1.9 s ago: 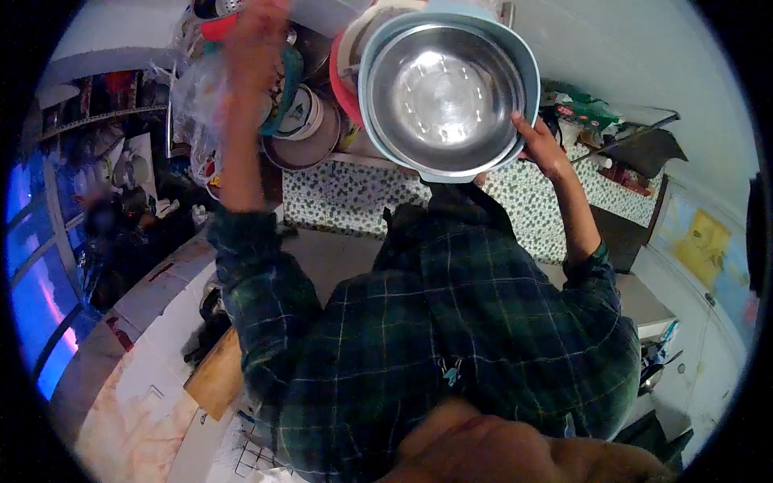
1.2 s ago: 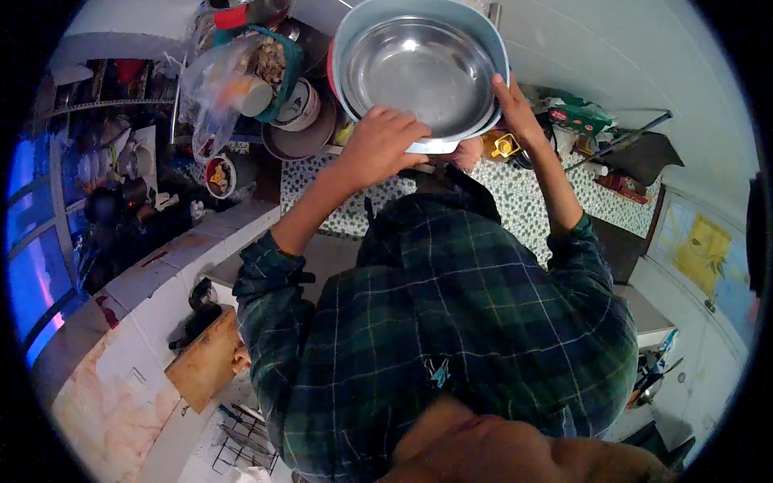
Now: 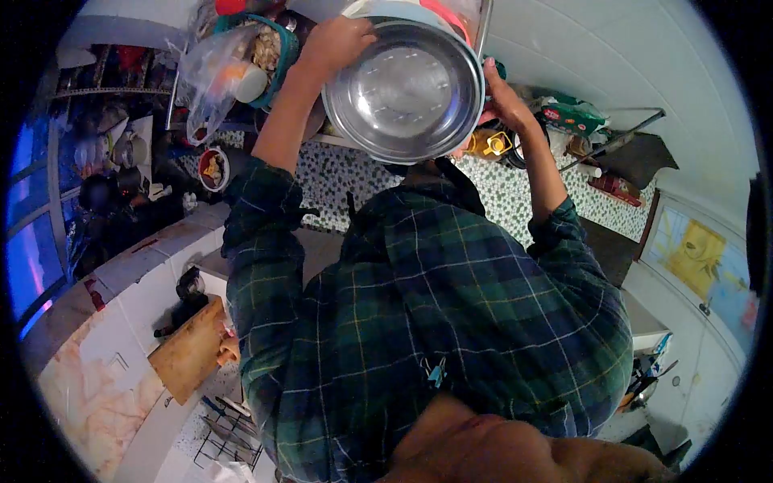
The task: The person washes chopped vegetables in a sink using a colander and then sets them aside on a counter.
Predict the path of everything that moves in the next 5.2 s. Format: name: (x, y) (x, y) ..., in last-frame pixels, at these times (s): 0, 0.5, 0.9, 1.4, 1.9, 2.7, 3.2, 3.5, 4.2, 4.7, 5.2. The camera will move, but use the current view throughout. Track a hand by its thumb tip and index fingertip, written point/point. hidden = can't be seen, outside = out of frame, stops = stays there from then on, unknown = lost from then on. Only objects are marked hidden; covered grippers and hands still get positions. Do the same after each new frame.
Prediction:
light blue plastic colander: (408, 48) (399, 121) (435, 102) (571, 66) (550, 54) (269, 163) (284, 328) (279, 332) (285, 328) (281, 348) (291, 341)
stainless steel bowl: (403, 91) (399, 66) (220, 75) (372, 66) (405, 59) (397, 166) hidden hidden hidden hidden hidden
left hand: (375, 38)/(364, 30) (355, 23)/(347, 12) (176, 72)/(175, 87) (333, 78)/(322, 81) (385, 69)/(355, 71) (325, 205)/(320, 191) (343, 382)/(340, 368) (343, 369)/(339, 364) (341, 366)/(340, 362) (351, 361)/(349, 358) (353, 370)/(352, 365)
right hand: (489, 62)/(468, 73) (466, 65)/(463, 61) (493, 95)/(490, 89) (584, 111)/(583, 104) (564, 99)/(562, 91) (314, 150)/(308, 125) (263, 341)/(253, 333) (251, 346)/(247, 348) (275, 330)/(271, 328) (292, 341)/(298, 347) (285, 337)/(286, 336)

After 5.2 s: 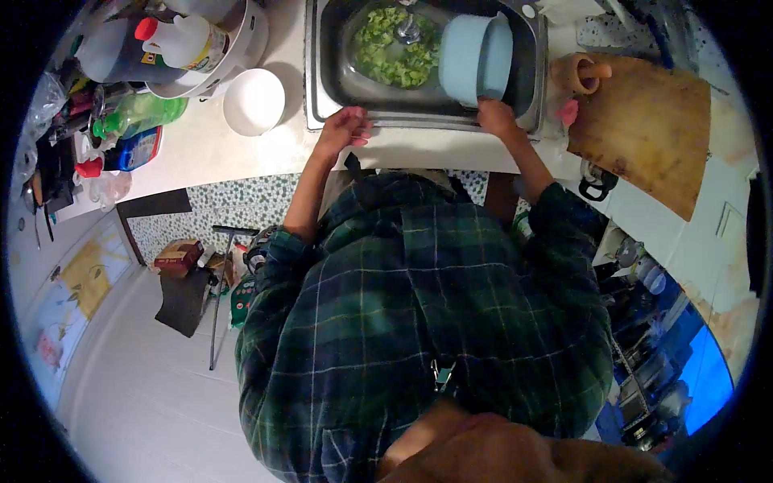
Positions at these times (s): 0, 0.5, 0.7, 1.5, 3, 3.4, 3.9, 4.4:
light blue plastic colander: (476, 59) (481, 65) (481, 65) (481, 65) (479, 51) (487, 52) stops
chopped green vegetables: (396, 48) (396, 48) (394, 43) (393, 40) (417, 36) stops
curved metal faucet: (406, 10) (406, 10) (406, 10) (406, 10) outside outside stops
left hand: (359, 116)/(364, 115) (371, 67)/(364, 54) (385, 48)/(377, 22) (392, 32)/(389, 24) outside (368, 40)/(364, 35) (385, 98)/(371, 99) (387, 100)/(372, 101)
right hand: (483, 113)/(483, 107) (442, 93)/(440, 79) (409, 61)/(414, 52) (401, 39)/(407, 29) (499, 92)/(474, 88) (492, 96)/(501, 89) (490, 94)/(508, 94) (473, 81)/(491, 81)

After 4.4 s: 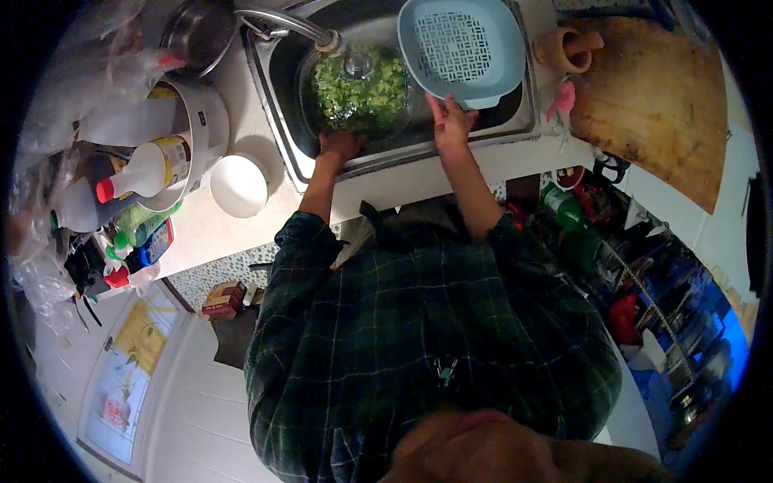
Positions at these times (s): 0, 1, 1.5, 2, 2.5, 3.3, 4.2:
left hand: (365, 138)/(352, 139) (379, 134)/(373, 128) (403, 135)/(397, 132) (342, 92)/(322, 77) (346, 79)/(333, 62) (340, 99)/(343, 76) (366, 98)/(352, 96)
right hand: (445, 97)/(466, 89) (442, 99)/(441, 91) (444, 86)/(440, 82) (380, 85)/(393, 73) (367, 67)/(374, 49) (373, 97)/(373, 83) (377, 92)/(368, 94)

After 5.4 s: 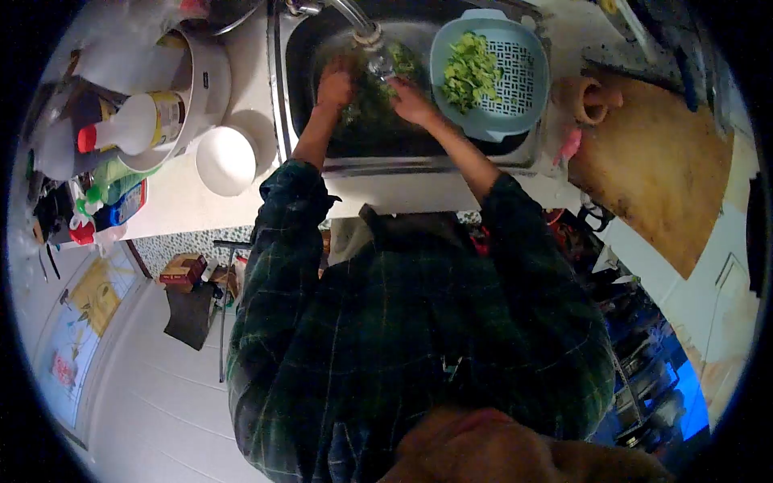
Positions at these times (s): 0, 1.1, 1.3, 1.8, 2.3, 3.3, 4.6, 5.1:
left hand: (354, 77)/(356, 59) (360, 82)/(355, 69) (329, 58)/(330, 46) (372, 91)/(361, 90) (390, 95)/(376, 89) (345, 64)/(340, 54) (463, 88)/(464, 76) (339, 104)/(335, 84)
right hand: (391, 94)/(389, 77) (381, 80)/(389, 64) (379, 65)/(378, 47) (380, 91)/(377, 90) (396, 94)/(395, 86) (389, 81)/(396, 64) (472, 88)/(468, 72) (382, 80)/(375, 72)

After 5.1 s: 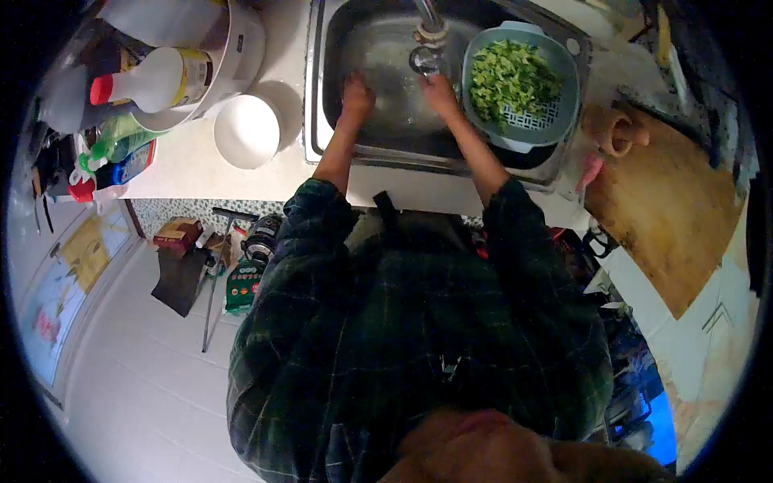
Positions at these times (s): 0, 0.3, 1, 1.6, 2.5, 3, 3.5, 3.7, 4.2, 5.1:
light blue plastic colander: (519, 85) (519, 85) (519, 85) (519, 85) (547, 145) (311, 205) (202, 251) (207, 244) (238, 224) (220, 278)
chopped green vegetables: (512, 80) (512, 80) (512, 80) (512, 80) (529, 127) (295, 197) (208, 243) (211, 240) (235, 225) (221, 277)
clear washing basin: (395, 82) (395, 82) (395, 82) (395, 82) (395, 82) (400, 82) (404, 81) (401, 82) (399, 75) (363, 114)
left hand: (367, 90)/(366, 69) (376, 70)/(371, 47) (442, 105)/(445, 88) (377, 156)/(379, 128) (365, 202)/(363, 170) (283, 270)/(270, 242) (237, 314)/(218, 295) (240, 313)/(223, 297) (254, 303)/(241, 281) (254, 314)/(231, 281)
right hand: (418, 75)/(412, 65) (380, 54)/(380, 47) (449, 101)/(443, 89) (535, 155)/(555, 147) (546, 215)/(545, 201) (403, 260)/(390, 231) (387, 72)/(398, 61) (357, 84)/(364, 70) (396, 88)/(402, 78) (363, 125)/(364, 118)

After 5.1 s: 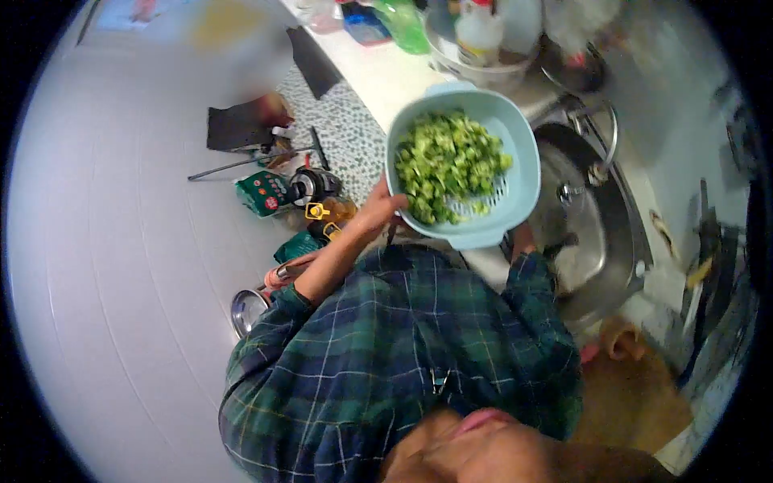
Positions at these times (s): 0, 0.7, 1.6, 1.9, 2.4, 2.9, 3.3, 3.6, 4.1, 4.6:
light blue plastic colander: (463, 164) (446, 149) outside outside stops
chopped green vegetables: (449, 164) (436, 152) outside outside outside outside stops
small white spoon: hidden hidden hidden hidden (331, 3) (331, 7) outside outside hidden hidden
left hand: (409, 206)/(409, 174) (396, 181)/(404, 159) outside outside outside/(303, 1) (324, 17)/(322, 18) outside outside outside (357, 70)/(356, 75)
right hand: (512, 201)/(515, 199) (517, 189)/(516, 170) (478, 163)/(480, 162) (464, 157)/(465, 156) (459, 144)/(460, 145) (456, 133)/(457, 133) (454, 146)/(457, 147) (447, 152)/(450, 153) (455, 202)/(456, 199) (554, 241)/(559, 231)

